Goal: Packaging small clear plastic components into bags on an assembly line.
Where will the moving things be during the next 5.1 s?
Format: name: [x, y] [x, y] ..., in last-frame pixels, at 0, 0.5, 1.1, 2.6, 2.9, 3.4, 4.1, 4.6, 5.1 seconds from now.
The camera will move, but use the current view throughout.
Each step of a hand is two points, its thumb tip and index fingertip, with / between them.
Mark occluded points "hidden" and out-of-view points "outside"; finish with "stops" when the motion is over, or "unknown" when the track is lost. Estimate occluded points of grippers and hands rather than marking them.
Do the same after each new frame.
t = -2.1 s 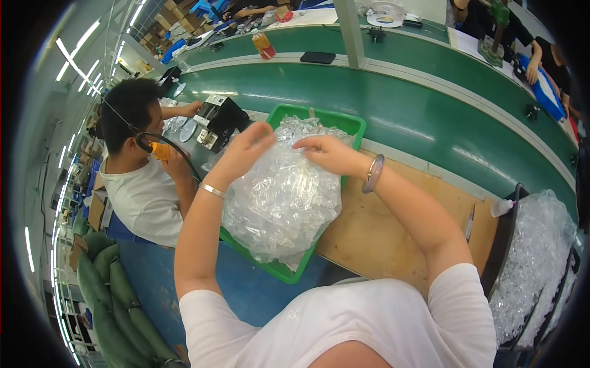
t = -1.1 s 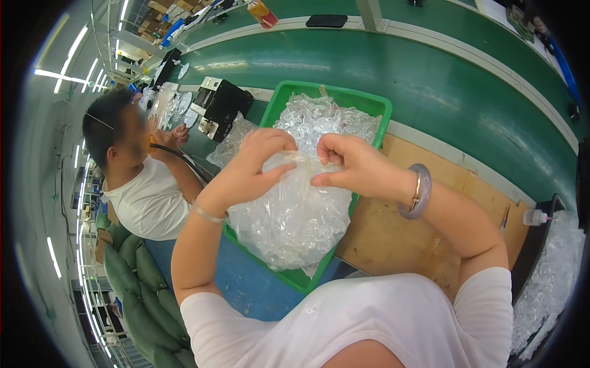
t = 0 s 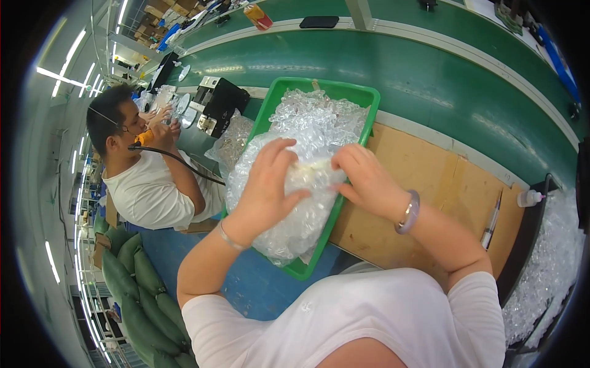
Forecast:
large clear plastic bag: [286, 198] [289, 200] [275, 199] [256, 146] [231, 138] [262, 129] [290, 104] [262, 100] [268, 104]
left hand: [304, 193]/[295, 161] [284, 160]/[289, 145] [230, 208]/[227, 180] [177, 99]/[195, 108] [139, 93]/[161, 95] [233, 157]/[234, 133] [227, 115]/[236, 118] [238, 122]/[244, 113] [246, 126]/[255, 120]
right hand: [338, 185]/[337, 165] [333, 168]/[333, 163] [334, 207]/[321, 198] [253, 132]/[240, 90] [214, 83]/[219, 73] [219, 74]/[231, 61] [325, 72]/[333, 76] [243, 57]/[258, 72] [272, 84]/[291, 76]

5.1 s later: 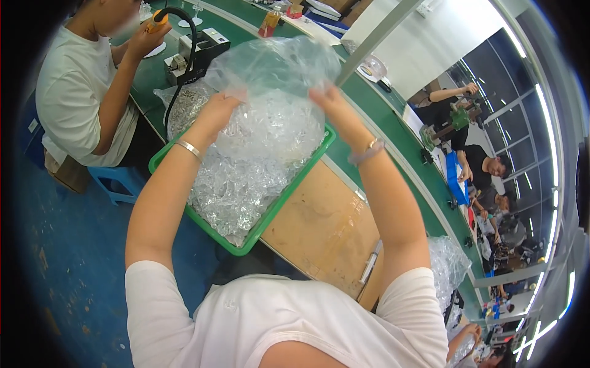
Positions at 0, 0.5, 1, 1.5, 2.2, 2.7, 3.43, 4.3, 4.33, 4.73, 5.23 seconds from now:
large clear plastic bag: [274, 94] [282, 87] [304, 87] [307, 74] [314, 57] [304, 54] [261, 57] [224, 39] [219, 40] [229, 48] [331, 73]
small clear plastic component: hidden hidden hidden hidden hidden [335, 205] [335, 205] [356, 166] [356, 155] hidden hidden
left hand: [244, 95]/[245, 96] [256, 85]/[259, 79] [266, 71]/[275, 64] [277, 63]/[280, 56] [284, 59]/[289, 54] [267, 61]/[263, 59] [253, 58]/[253, 51] [195, 49]/[198, 46] [191, 52]/[194, 49] [191, 70]/[203, 64] [292, 75]/[304, 81]
right hand: [310, 87]/[308, 90] [320, 75]/[323, 91] [341, 84]/[333, 89] [353, 69]/[345, 70] [354, 58]/[344, 59] [357, 54]/[347, 52] [284, 249]/[297, 224] [329, 169]/[332, 162] [331, 156]/[334, 149] [279, 105]/[283, 98] [389, 152]/[377, 134]

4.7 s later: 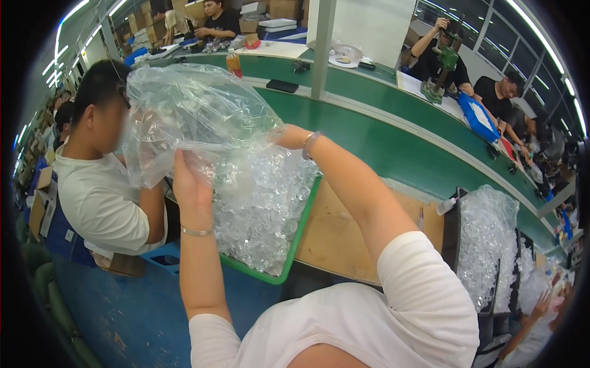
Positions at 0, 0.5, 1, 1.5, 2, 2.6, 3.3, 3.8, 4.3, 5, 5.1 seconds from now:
large clear plastic bag: [195, 118] [289, 90] [470, 241] [489, 366] outside outside outside outside stops
left hand: [175, 151]/[181, 143] [256, 113]/[268, 113] [453, 249]/[457, 240] [398, 246]/[400, 234] [357, 226]/[358, 218] [350, 219]/[351, 209] [345, 212]/[345, 206] [355, 221]/[360, 220] [382, 153]/[390, 158] [281, 107]/[268, 116] [236, 141]/[228, 158]
right hand: [269, 138]/[271, 129] [378, 135]/[363, 122] [447, 272]/[464, 242] outside outside outside outside outside outside [403, 333]/[402, 329] [402, 332]/[400, 327]

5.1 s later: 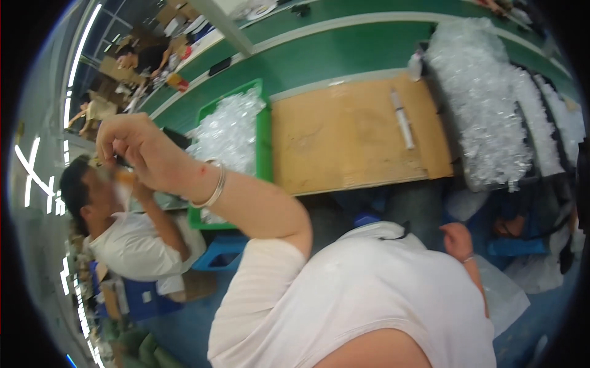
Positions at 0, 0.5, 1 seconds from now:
left hand: [114, 148]/[114, 157] [329, 167]/[329, 163] [345, 171]/[341, 170]
right hand: [445, 234]/[440, 228] [389, 189]/[384, 177] [393, 192]/[387, 179]

